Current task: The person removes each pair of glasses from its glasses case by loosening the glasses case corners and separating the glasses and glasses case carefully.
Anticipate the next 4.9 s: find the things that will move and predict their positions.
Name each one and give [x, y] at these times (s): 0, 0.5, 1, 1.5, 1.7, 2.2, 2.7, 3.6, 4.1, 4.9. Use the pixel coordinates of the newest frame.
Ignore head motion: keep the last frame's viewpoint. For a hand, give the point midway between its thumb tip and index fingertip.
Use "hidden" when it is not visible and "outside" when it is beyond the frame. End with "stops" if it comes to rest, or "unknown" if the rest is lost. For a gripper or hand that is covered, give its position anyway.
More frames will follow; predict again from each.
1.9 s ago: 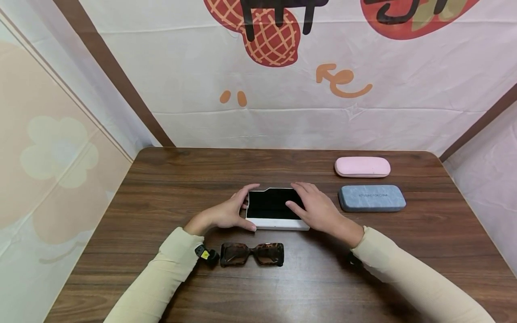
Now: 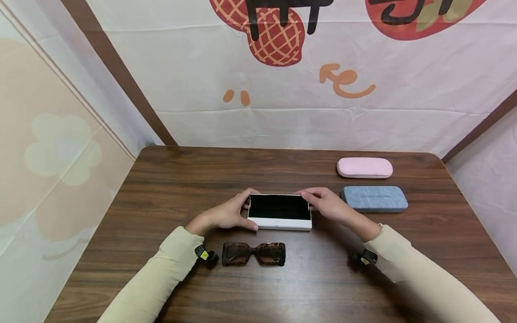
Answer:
right hand: [288, 194] [287, 197] [289, 206] [288, 211] stops

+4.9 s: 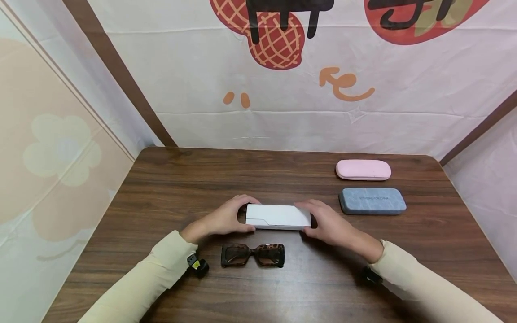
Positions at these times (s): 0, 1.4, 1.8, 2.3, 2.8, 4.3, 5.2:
white glasses case: [278, 216] [274, 205] [273, 201] [270, 195] [266, 189] [253, 165] [250, 161]
left hand: [248, 216] [243, 207] [241, 202] [239, 196] [235, 190] [224, 166] [222, 161]
right hand: [288, 215] [285, 203] [283, 198] [280, 192] [276, 187] [263, 163] [258, 159]

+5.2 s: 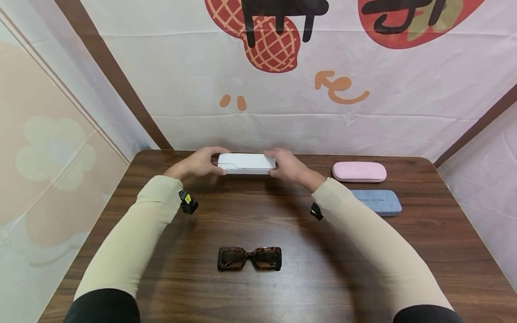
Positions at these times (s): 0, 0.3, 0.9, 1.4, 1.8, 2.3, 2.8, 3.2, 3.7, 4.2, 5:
left hand: [218, 163] [217, 163] [217, 163] [215, 165] [216, 165] [216, 166] [216, 166] [219, 164] [222, 155] [232, 152] [241, 157]

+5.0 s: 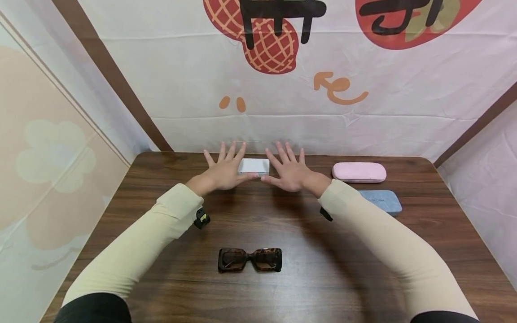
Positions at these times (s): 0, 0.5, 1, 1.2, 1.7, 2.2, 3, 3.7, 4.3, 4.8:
blue glasses case: [378, 200] [378, 200] [378, 200] [378, 200] [378, 200] [378, 200] [378, 200] [378, 200] [378, 200] [366, 203]
left hand: [241, 158] [249, 160] [259, 163] unknown

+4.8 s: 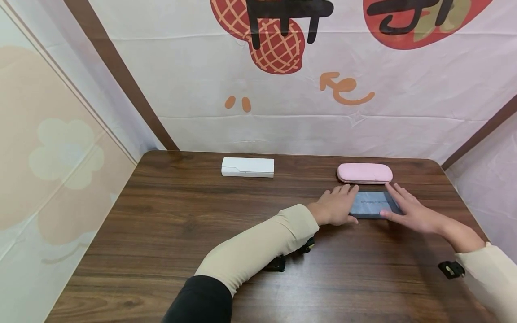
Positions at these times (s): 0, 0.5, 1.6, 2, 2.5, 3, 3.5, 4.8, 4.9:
blue glasses case: [372, 205] [373, 205] [372, 204] [372, 204] [372, 205] [370, 201] [364, 203] [339, 201] [338, 201]
left hand: [349, 203] [346, 204] [345, 206] [345, 206] [342, 207] [341, 204] [334, 205] [306, 200] [305, 199]
right hand: [371, 197] [372, 204] [373, 204] [374, 204] [372, 204] [369, 202] [363, 203] [338, 201] [336, 201]

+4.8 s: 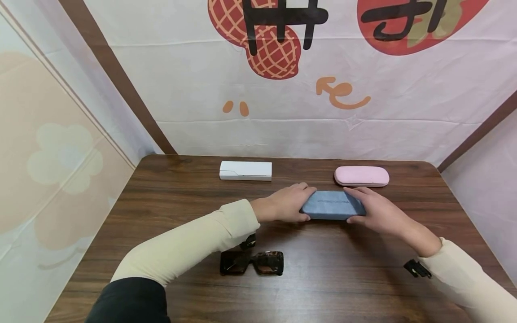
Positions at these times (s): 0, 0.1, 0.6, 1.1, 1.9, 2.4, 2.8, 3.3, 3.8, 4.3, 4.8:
blue glasses case: [333, 205] [331, 205] [322, 206] [313, 208] [300, 210] stops
left hand: [303, 202] [302, 202] [294, 203] [285, 205] [272, 208] stops
right hand: [335, 204] [333, 204] [326, 204] [316, 207] [303, 209] stops

